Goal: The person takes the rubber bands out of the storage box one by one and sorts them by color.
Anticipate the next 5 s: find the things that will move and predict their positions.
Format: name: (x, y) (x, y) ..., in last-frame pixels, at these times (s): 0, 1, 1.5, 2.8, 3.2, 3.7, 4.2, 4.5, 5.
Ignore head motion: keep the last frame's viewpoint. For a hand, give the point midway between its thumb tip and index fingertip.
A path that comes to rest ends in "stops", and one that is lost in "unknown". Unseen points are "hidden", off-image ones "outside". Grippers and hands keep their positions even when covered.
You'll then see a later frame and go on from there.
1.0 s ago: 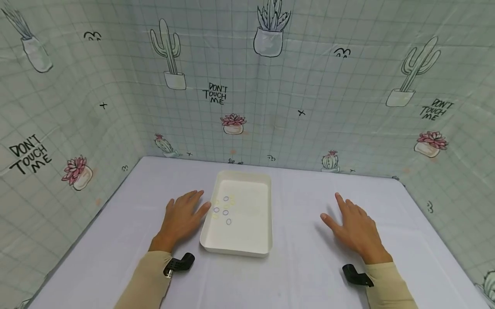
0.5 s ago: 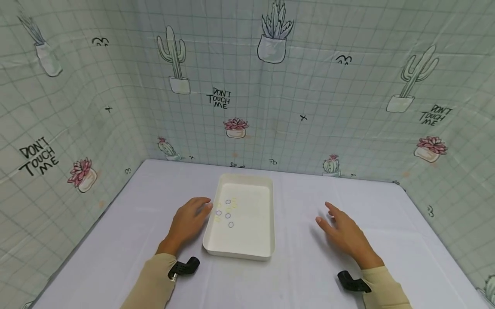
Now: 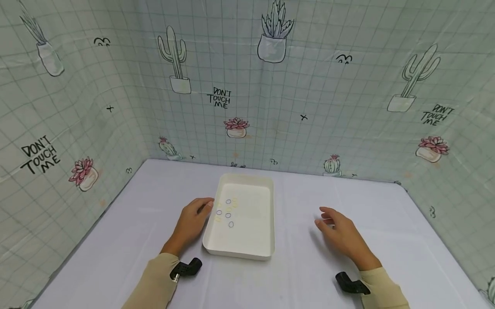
right hand: (318, 213) (297, 217) (282, 202) (257, 193) (249, 192) (241, 195) (240, 197) stops

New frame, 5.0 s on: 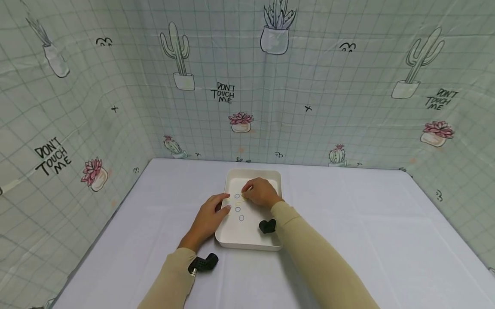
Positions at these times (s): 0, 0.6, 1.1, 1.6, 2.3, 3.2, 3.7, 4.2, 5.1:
yellow rubber band: (244, 196) (244, 194) (250, 182) (259, 184) (272, 184) (294, 194) (299, 197) (296, 200) (295, 201)
right hand: (245, 193) (246, 193) (252, 183) (262, 184) (274, 184) (296, 193) (301, 196) (298, 199) (296, 200)

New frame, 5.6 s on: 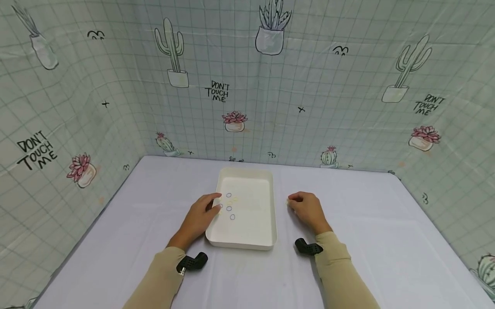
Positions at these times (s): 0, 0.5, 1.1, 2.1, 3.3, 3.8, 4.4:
right hand: (290, 199) (294, 198) (295, 197) (290, 188) (250, 185) (241, 189) (238, 194)

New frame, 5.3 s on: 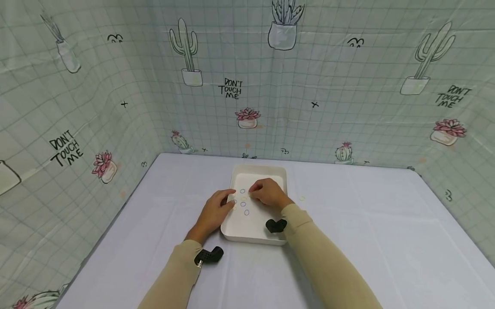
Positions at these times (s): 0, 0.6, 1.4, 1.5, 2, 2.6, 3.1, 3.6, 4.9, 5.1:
yellow rubber band: (250, 195) (253, 185) (262, 181) (263, 181) (271, 182) (286, 184) (297, 183) (302, 187) (312, 195) (312, 195)
right hand: (253, 194) (255, 184) (265, 180) (265, 180) (274, 183) (288, 184) (298, 182) (303, 186) (314, 194) (313, 194)

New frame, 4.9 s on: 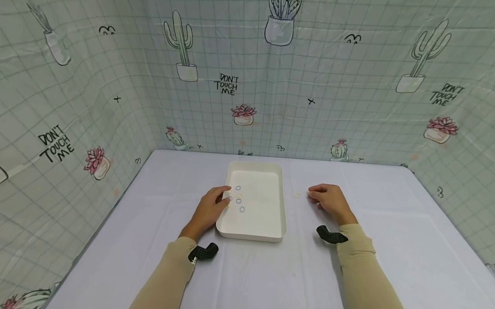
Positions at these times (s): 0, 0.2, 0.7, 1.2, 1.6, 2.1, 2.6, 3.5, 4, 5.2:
right hand: (309, 191) (309, 191) (308, 193) (308, 192) (309, 193) (309, 193) (310, 192) (309, 186) (298, 182) (258, 178)

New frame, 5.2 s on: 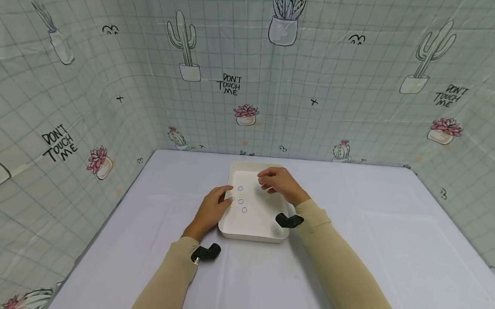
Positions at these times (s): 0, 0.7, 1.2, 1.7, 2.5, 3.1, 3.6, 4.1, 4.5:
yellow rubber band: (241, 196) (241, 196) (241, 196) (241, 196) (243, 190) (249, 181) (256, 179) (260, 181) (268, 181)
right hand: (261, 179) (245, 191) (244, 195) (246, 195) (246, 190) (252, 181) (259, 180) (263, 179) (272, 181)

